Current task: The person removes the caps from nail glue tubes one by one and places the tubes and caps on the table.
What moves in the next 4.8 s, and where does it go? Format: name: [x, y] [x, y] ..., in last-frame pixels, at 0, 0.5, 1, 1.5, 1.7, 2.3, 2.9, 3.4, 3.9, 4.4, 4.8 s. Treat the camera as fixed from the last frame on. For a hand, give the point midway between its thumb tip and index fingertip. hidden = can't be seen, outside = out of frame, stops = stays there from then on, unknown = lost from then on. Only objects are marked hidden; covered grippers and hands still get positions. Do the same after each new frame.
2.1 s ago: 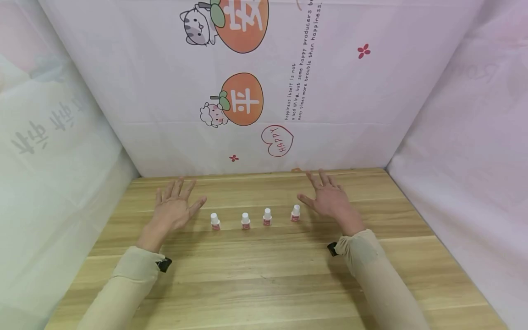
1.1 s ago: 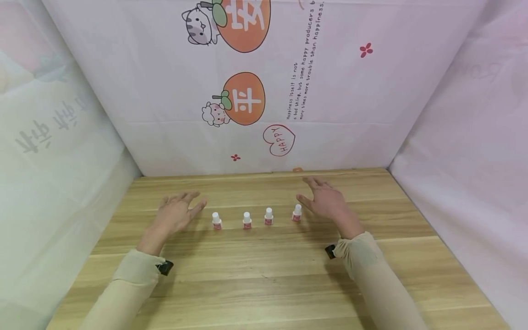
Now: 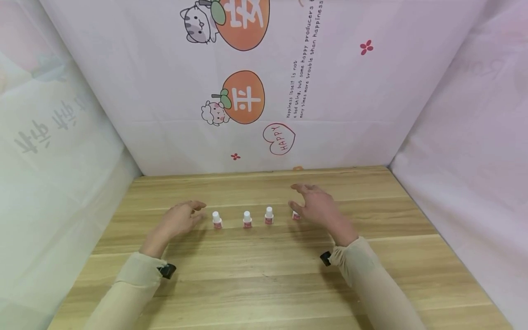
small nail glue bottle with pink label and white cap: [217, 220] [217, 220] [217, 220] [217, 220] [217, 220] [217, 220] [217, 220] [218, 222] [221, 224] [226, 226] [229, 228]
left hand: [210, 210] [211, 213] [214, 218] [217, 221] [218, 222] [219, 226] [222, 227] [223, 229] [226, 231] [230, 234] [232, 235]
right hand: [296, 194] [289, 199] [284, 204] [281, 207] [280, 208] [278, 215] [273, 223] [270, 226] [268, 227] stops

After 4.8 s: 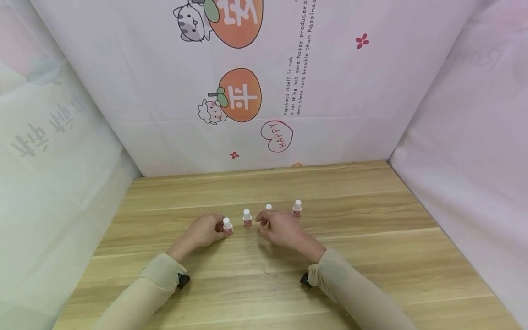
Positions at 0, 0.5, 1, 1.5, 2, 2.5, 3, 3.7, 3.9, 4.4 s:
right hand: [263, 225] [258, 227] [252, 228] [246, 226] [239, 227] stops

